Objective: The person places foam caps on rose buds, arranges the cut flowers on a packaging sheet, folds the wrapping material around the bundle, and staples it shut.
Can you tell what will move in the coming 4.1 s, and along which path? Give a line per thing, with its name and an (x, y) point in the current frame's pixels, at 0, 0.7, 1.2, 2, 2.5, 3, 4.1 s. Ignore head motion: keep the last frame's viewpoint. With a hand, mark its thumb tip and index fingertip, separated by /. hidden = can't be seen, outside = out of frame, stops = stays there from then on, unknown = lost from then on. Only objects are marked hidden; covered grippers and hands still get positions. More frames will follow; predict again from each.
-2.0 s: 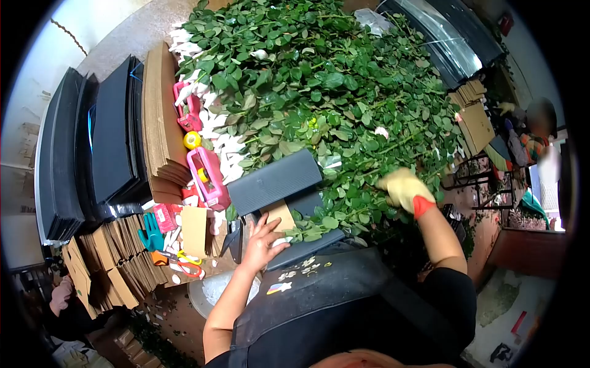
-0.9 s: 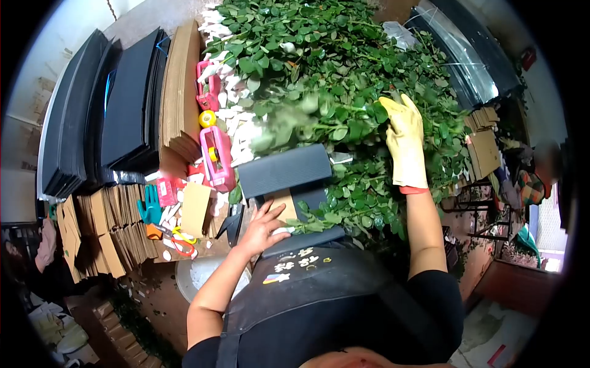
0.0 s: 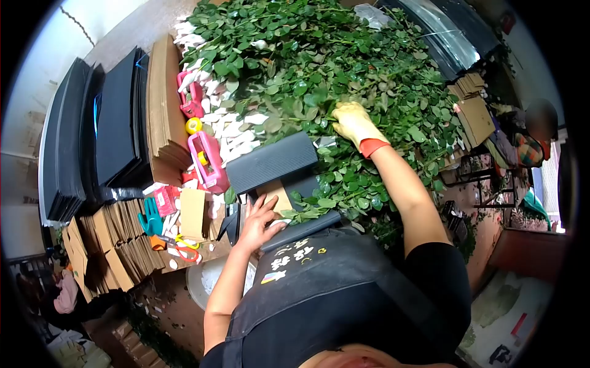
long-stemmed leafy rose: (327, 120) (343, 184) hidden hidden hidden hidden hidden
long-stemmed leafy rose: hidden hidden (326, 116) (343, 173) hidden hidden hidden
long-stemmed leafy rose: hidden hidden hidden hidden (311, 117) (333, 173) hidden
left hand: (284, 227)/(279, 220) (283, 226)/(263, 195) (278, 220)/(278, 210) (279, 214)/(265, 192) (275, 210)/(273, 195) (275, 208)/(259, 192) (279, 211)/(270, 196)
right hand: (335, 123)/(336, 115) (357, 181)/(353, 182) (346, 116)/(343, 112) (366, 167)/(367, 167) (338, 120)/(335, 114) (358, 166)/(361, 164) (353, 156)/(341, 150)

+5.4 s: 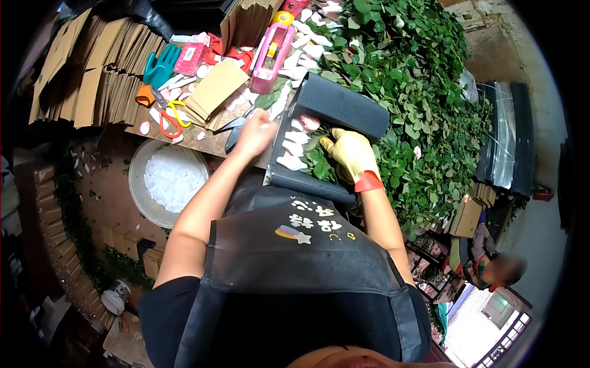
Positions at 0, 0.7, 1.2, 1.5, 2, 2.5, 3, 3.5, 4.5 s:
white foam net bud caps: (293, 149) (285, 120) (288, 137) (268, 151) (244, 162) (262, 160) (262, 179) (168, 172) hidden
left hand: (275, 121)/(270, 125) (272, 114)/(274, 124) (294, 135)/(285, 139) (271, 130)/(267, 143) (250, 137)/(244, 142) (264, 132)/(266, 139) (291, 160)/(280, 167) (189, 171)/(181, 168) (296, 154)/(289, 129)
right hand: (323, 139)/(333, 140) (322, 138)/(332, 138) (319, 144)/(329, 138) (325, 145)/(335, 138) (329, 153)/(335, 144) (316, 154)/(320, 152) (314, 169)/(312, 164) (313, 168)/(311, 168) (313, 150)/(317, 150)

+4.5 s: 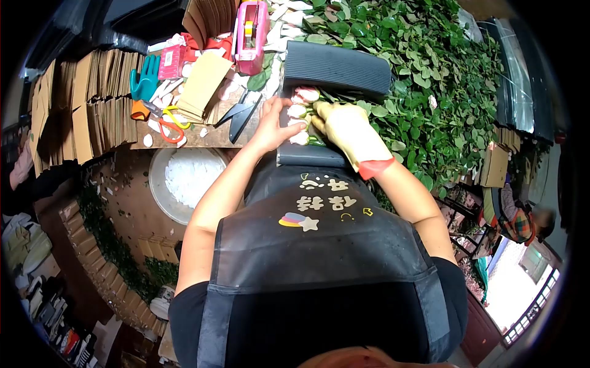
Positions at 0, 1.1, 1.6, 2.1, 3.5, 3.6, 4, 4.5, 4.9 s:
black corrugated wrapping sheet: (332, 86) (332, 86) (332, 86) (332, 86) (337, 106) stops
small brown cardboard piece: (205, 83) (205, 83) (205, 83) (205, 83) (205, 83) (205, 83) (196, 85) (317, 119) (311, 118)
left hand: (303, 127)/(289, 104) (308, 114)/(294, 95) (304, 112)/(294, 101) (303, 112)/(296, 100) (318, 131)/(334, 107) (319, 128)/(336, 107) (319, 129)/(336, 108) (314, 134)/(323, 108) (305, 124)/(304, 118)
right hand: (317, 119)/(322, 119) (315, 109)/(322, 106) (321, 103)/(312, 95) (392, 74)/(387, 62) (280, 150)/(275, 132) (233, 117)/(221, 98) (212, 88)/(210, 81) (326, 115)/(332, 129) (323, 119)/(333, 127)

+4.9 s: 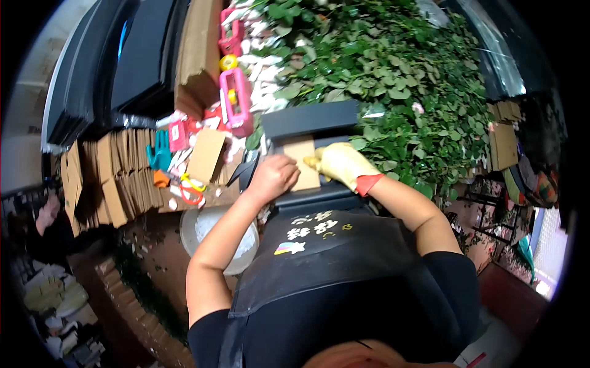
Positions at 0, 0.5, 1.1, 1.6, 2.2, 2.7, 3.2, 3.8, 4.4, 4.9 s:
small brown cardboard piece: (301, 164) (306, 151) stops
long-stemmed leafy rose: hidden hidden (345, 59) (342, 62) (375, 128) (364, 179) stops
long-stemmed leafy rose: hidden hidden hidden hidden hidden hidden hidden (353, 76) (346, 65) (396, 30)
left hand: (295, 172)/(294, 166) (298, 171)/(297, 167) (298, 171)/(297, 167) (297, 172)/(298, 168) (303, 188)/(294, 155) (301, 192)/(302, 178) (296, 184)/(302, 177) (299, 193)/(301, 179) stops
right hand: (308, 164)/(321, 167) (364, 86)/(348, 57) (369, 103)/(346, 86) (351, 56)/(346, 51) (415, 121)/(406, 116) (392, 120)/(384, 102) outside (368, 91)/(357, 84) (348, 70)/(349, 68) (405, 38)/(389, 27)

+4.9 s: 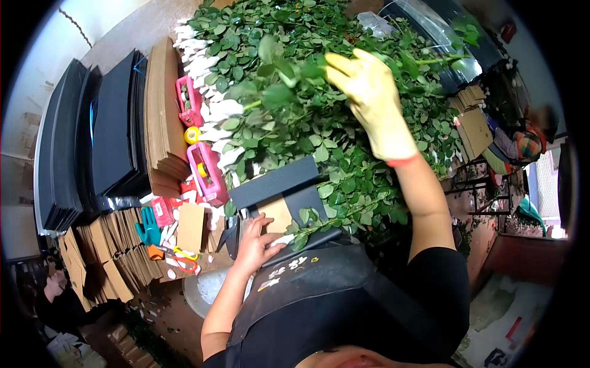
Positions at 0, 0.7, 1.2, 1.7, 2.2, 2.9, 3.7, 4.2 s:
long-stemmed leafy rose: (332, 78) (339, 212) stops
long-stemmed leafy rose: hidden hidden (302, 103) (321, 112) (311, 125) hidden hidden hidden
long-stemmed leafy rose: hidden hidden hidden hidden hidden (317, 90) (338, 196) (338, 196)
left hand: (282, 249)/(280, 235) (280, 242)/(276, 229) (282, 237)/(283, 227) (282, 237)/(284, 226) (281, 235)/(284, 226) (282, 236)/(284, 226) (281, 235)/(274, 216) (277, 223)/(273, 216)
right hand: (343, 82)/(324, 77) (333, 148)/(325, 143) (310, 98)/(309, 94) (345, 99)/(340, 92) (331, 103)/(315, 97) (347, 84)/(332, 76) (371, 167)/(364, 153) (314, 125)/(296, 122)

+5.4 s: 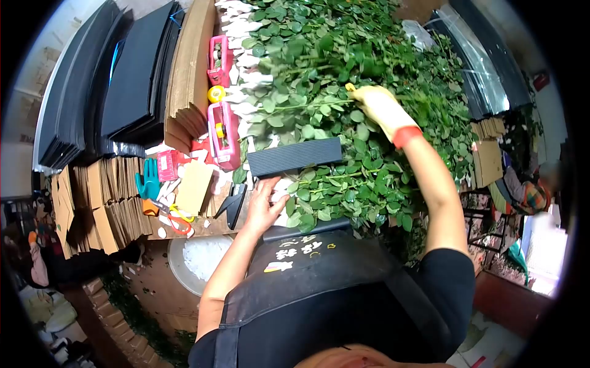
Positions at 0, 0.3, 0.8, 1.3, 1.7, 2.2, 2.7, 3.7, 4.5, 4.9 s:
long-stemmed leafy rose: (332, 102) (357, 166) (335, 190) (322, 174) (322, 171) hidden hidden hidden hidden hidden
white foam net bud caps: hidden hidden (280, 200) (267, 194) (243, 208) (255, 202) (260, 209) (229, 245) (250, 249) (195, 292)
left hand: (287, 199)/(279, 179) (284, 201)/(278, 179) (284, 197)/(274, 176) (285, 187)/(269, 179) (244, 191)/(250, 198) (261, 183)/(263, 187) (276, 196)/(270, 199) (231, 213)/(231, 222) (251, 220)/(253, 221) (236, 239)/(223, 230)
right hand: (361, 95)/(354, 91) (410, 155)/(396, 146) (320, 202)/(322, 181) (299, 179)/(308, 176) (298, 179)/(306, 175) (296, 182)/(304, 176) (297, 191)/(304, 178) (305, 197)/(303, 175) (305, 214)/(303, 211) (306, 214)/(306, 214)

